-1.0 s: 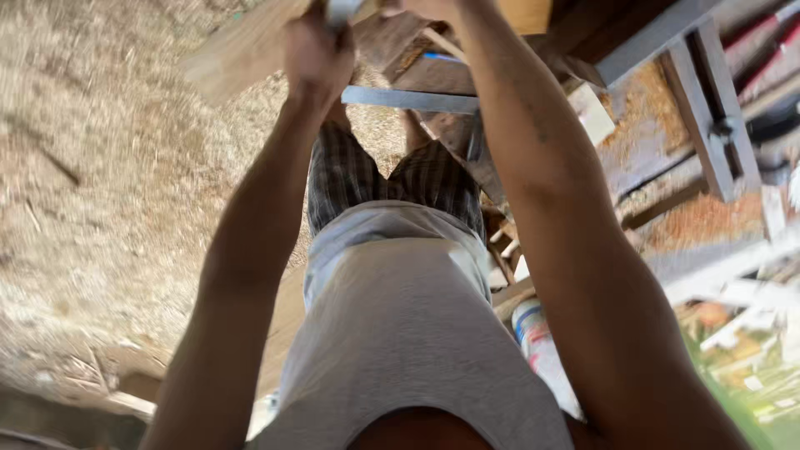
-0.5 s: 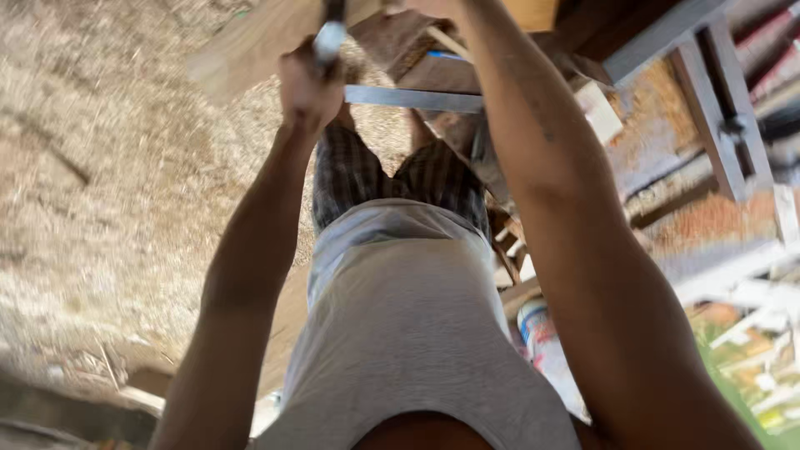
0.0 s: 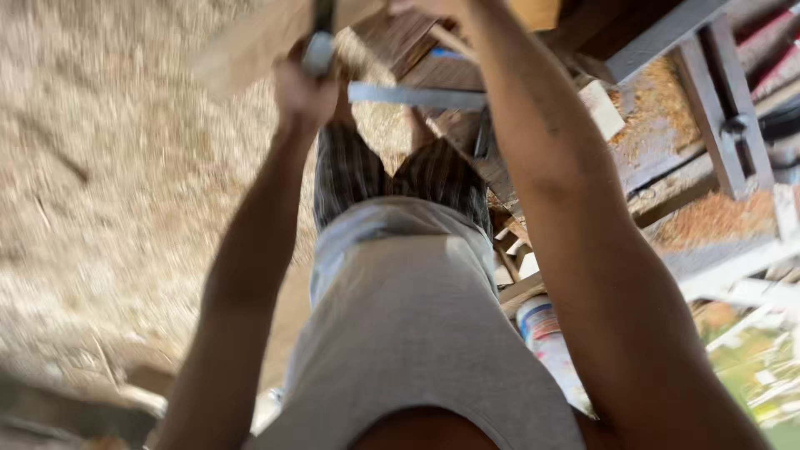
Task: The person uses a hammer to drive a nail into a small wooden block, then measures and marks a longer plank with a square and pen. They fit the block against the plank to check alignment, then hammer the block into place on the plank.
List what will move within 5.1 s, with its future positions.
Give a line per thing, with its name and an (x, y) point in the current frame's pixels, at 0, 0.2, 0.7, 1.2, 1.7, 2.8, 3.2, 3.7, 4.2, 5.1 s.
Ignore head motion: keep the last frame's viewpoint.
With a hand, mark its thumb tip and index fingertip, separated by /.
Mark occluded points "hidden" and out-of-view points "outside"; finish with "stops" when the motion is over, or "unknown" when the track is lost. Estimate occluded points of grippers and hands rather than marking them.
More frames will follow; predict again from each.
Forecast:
claw hammer: (319, 50) (313, 80) (388, 128) (629, 248) (617, 235) (598, 323) stops
small orange-brown wooden block: (535, 14) (535, 14) (535, 14) (535, 14) (531, 7) (413, 241) (410, 233) (418, 213) (478, 87) (490, 68)
long pale wooden plank: (256, 45) (256, 45) (256, 45) (256, 45) (256, 45) (256, 45) (256, 45) (256, 45) (256, 45) (505, 174)
left hand: (341, 95)/(338, 96) (330, 73)/(329, 64) (426, 134)/(420, 137) (500, 152)/(488, 141) (526, 72)/outside (393, 298)/(374, 267) (389, 286)/(380, 267) (394, 271)/(371, 247) (439, 168)/(405, 140) (420, 141)/(403, 96)
right hand: (390, 64)/outside (392, 45)/outside (415, 186)/(408, 140) (575, 241)/(578, 244) (569, 238)/(570, 249) (418, 263)/(421, 255) (413, 283)/(413, 263) (426, 269)/(431, 247) (472, 155)/(491, 122) (486, 121)/(488, 76)

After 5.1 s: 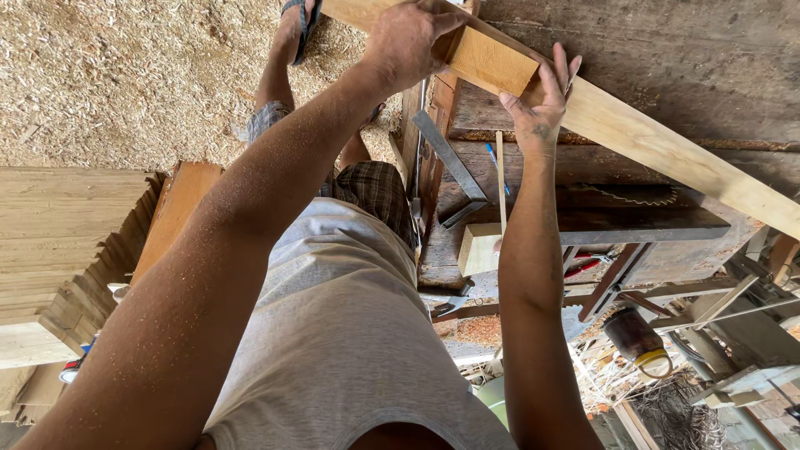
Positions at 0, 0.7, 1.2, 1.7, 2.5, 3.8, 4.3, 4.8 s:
small orange-brown wooden block: (490, 63) (492, 63) (499, 71) (505, 76) (505, 72) (511, 66) (517, 65) (518, 65)
long pale wooden plank: (600, 119) (601, 118) (622, 135) (647, 150) (652, 139) (693, 57) (720, 45) (706, 85)
left hand: (439, 68)/(462, 15) (441, 62)/(463, 15) (445, 76)/(467, 23) (451, 74)/(453, 28) (450, 69)/(452, 30) (467, 68)/(485, 16) (470, 73)/(491, 21) (465, 70)/(491, 20)
right hand: (498, 93)/(527, 59) (499, 94)/(528, 62) (504, 104)/(542, 67) (512, 102)/(549, 71) (513, 98)/(548, 66) stops

